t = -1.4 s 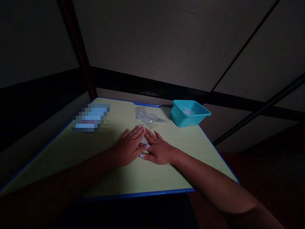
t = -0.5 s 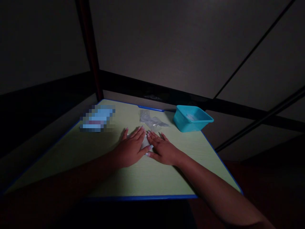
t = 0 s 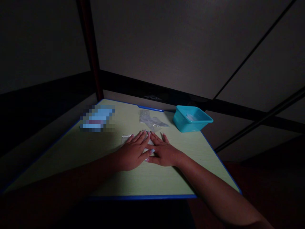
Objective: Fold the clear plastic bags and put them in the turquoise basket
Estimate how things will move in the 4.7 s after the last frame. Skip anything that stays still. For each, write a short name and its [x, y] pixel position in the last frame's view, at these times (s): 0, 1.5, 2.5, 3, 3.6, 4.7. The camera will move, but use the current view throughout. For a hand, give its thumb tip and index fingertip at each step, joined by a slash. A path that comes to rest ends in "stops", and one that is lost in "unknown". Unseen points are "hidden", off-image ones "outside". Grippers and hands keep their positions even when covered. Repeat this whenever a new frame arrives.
clear plastic bag: [146, 144] [143, 141] [142, 141] [143, 141] [142, 141] [149, 134]
left hand: [152, 150]/[149, 136] [139, 140]/[144, 130] [140, 145]/[141, 132] [140, 145]/[141, 132] [141, 147]/[141, 132] [141, 132]/[140, 135]
right hand: [145, 162]/[141, 143] [151, 157]/[144, 150] [147, 159]/[142, 140] [154, 151]/[152, 152] [151, 155]/[145, 149] [166, 127]/[160, 132]

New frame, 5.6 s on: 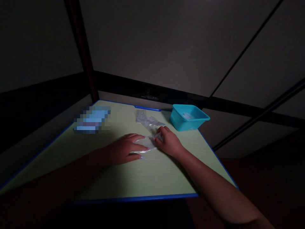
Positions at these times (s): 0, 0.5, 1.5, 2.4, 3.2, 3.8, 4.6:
left hand: [141, 157]/[149, 150] [139, 155]/[148, 146] [144, 158]/[151, 147] [143, 158]/[150, 149] [145, 158]/[151, 151] [145, 158]/[150, 152] [141, 130]/[142, 134]
right hand: [155, 139]/[156, 134] [151, 146]/[148, 131] [155, 140]/[162, 139] [157, 137]/[161, 142] [147, 138]/[154, 143] [149, 135]/[154, 141] [149, 138]/[151, 140]

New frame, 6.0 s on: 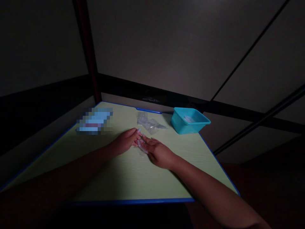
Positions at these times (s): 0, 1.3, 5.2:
left hand: [143, 131]/[140, 137] [142, 146]/[143, 137] [175, 148]/[188, 140]
right hand: [148, 154]/[138, 141] [147, 150]/[142, 135] unknown

